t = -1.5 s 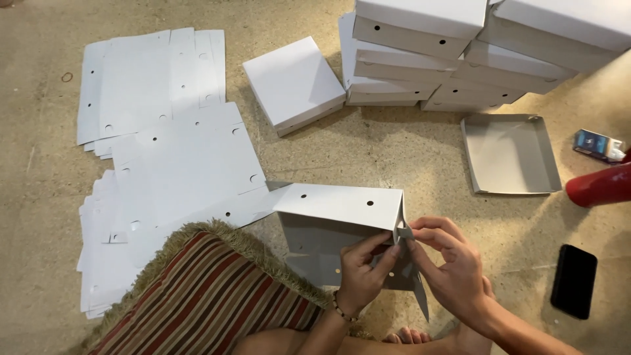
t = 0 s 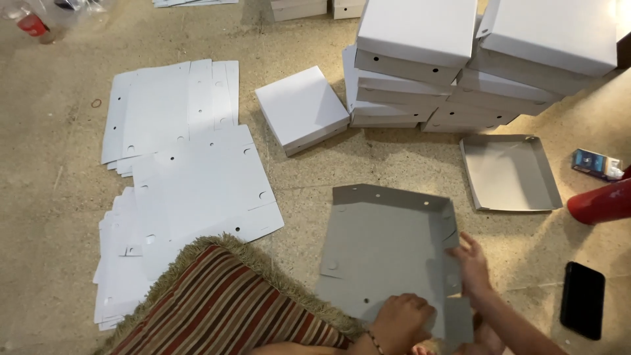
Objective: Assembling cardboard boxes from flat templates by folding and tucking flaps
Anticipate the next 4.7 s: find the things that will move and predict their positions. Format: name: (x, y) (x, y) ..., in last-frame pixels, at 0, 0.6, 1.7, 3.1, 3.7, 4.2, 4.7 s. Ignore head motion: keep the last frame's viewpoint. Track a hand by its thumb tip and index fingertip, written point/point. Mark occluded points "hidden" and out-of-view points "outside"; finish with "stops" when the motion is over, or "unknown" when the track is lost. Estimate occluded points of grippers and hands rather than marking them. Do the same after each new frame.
grey-lined cardboard box base with holes: (392, 258) (364, 252) (369, 235) (379, 227) (371, 231) stops
left hand: (430, 336)/(432, 316) (424, 282)/(423, 267) (431, 288)/(425, 256) (423, 274)/(414, 289) (422, 276)/(415, 279) stops
right hand: (449, 251)/(460, 234) (429, 266)/(422, 230) (473, 283)/(426, 269) (419, 285)/(422, 291) (424, 282)/(434, 293) (428, 273)/(431, 281) (424, 279)/(432, 289)

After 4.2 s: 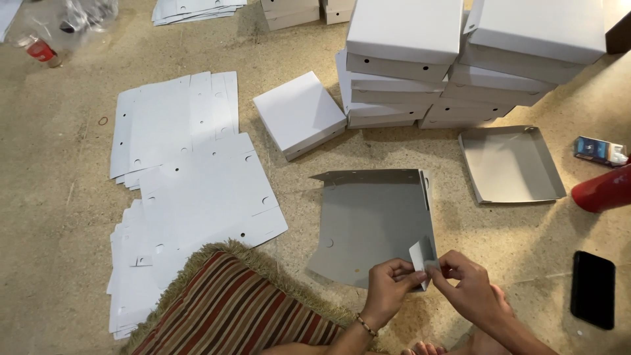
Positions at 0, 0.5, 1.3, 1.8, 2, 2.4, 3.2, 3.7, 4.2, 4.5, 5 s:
grey-lined cardboard box base with holes: (373, 227) (371, 229) (369, 226) (367, 223) (376, 222) (424, 204) (382, 240) (367, 236) (364, 243) (366, 243) (363, 254)
left hand: (426, 275)/(420, 273) (425, 275)/(419, 272) (421, 272)/(416, 261) (419, 265)/(417, 251) (429, 273)/(433, 252) (405, 275)/(403, 272) (402, 253)/(402, 236) (391, 254)/(389, 245) (406, 267)/(406, 260) (409, 268)/(407, 255) (412, 269)/(407, 251)
right hand: (430, 267)/(433, 275) (426, 274)/(434, 283) (423, 282)/(422, 279) (415, 296)/(419, 262) (420, 285)/(440, 244) (487, 176)/(496, 166) (429, 264)/(432, 239) (428, 269)/(420, 255) (419, 267)/(417, 264) (421, 266)/(415, 263) (422, 263)/(419, 256)

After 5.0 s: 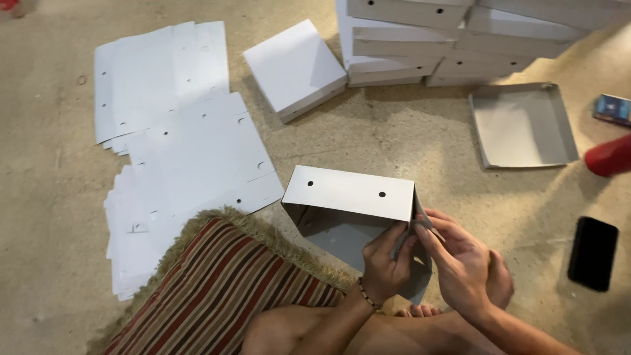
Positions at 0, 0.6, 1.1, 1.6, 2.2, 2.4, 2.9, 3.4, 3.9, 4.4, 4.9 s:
grey-lined cardboard box base with holes: (359, 222) (370, 204) (402, 196) (391, 175) (383, 173) (378, 169) (358, 196) (361, 191) (372, 215) (375, 214) (403, 219)
left hand: (410, 237)/(406, 219) (417, 253)/(433, 218) (429, 278)/(425, 235) (413, 225)/(410, 222) (404, 208)/(394, 224) (387, 200)/(381, 220) (401, 234)/(408, 227) (422, 227)/(420, 212) (432, 250)/(421, 244) (314, 196)/(308, 195) (359, 194)/(356, 174)
right hand: (421, 232)/(418, 223) (428, 226)/(439, 211) (464, 169)/(465, 178) (433, 205)/(432, 205) (430, 207)/(421, 210) (426, 209)/(419, 212) (412, 224)/(411, 220) (415, 226)/(413, 218) (424, 259)/(423, 236) (500, 189)/(504, 177) (421, 265)/(430, 256)

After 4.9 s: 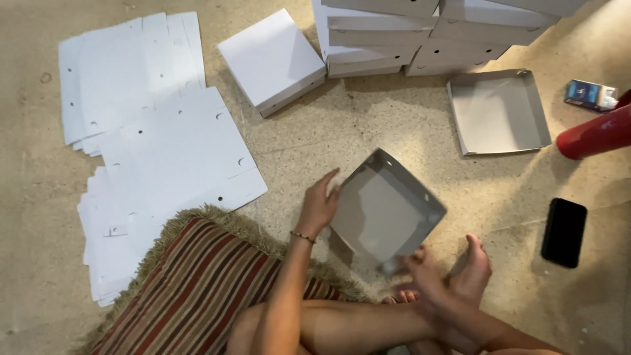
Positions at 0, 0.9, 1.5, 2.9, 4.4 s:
grey-lined cardboard box base with holes: (385, 210) (366, 219) (365, 217) (371, 210) (371, 210)
shallow white cardboard box lid: (498, 112) (498, 112) (498, 112) (460, 189) (372, 206)
left hand: (340, 187)/(337, 167) (345, 206)/(312, 191) (324, 225)/(312, 213) (358, 236)/(356, 201) (327, 216)/(318, 214)
right hand: (403, 254)/(412, 245) (394, 249)/(402, 206) (469, 198)/(475, 182) (560, 168)/(545, 170) (390, 152)/(396, 153)

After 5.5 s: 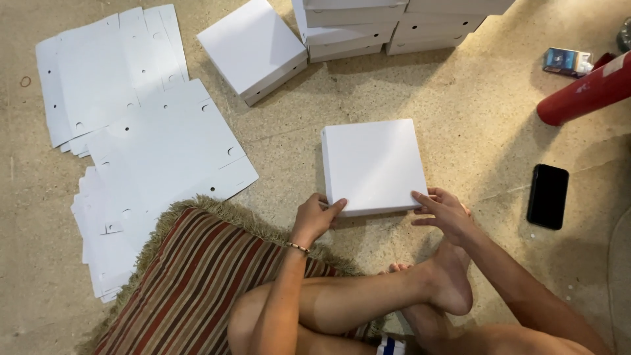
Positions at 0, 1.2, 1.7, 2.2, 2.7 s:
shallow white cardboard box lid: (374, 167) (374, 150) (374, 149) (378, 145) (450, 144)
left hand: (345, 198)/(328, 201) (339, 187)/(331, 184) (338, 187)/(329, 182) (344, 182)/(344, 183) (361, 175)/(365, 181)
right hand: (413, 190)/(420, 192) (423, 186)/(423, 190) (428, 188)/(428, 192) (441, 174)/(436, 177) (465, 152)/(448, 142)

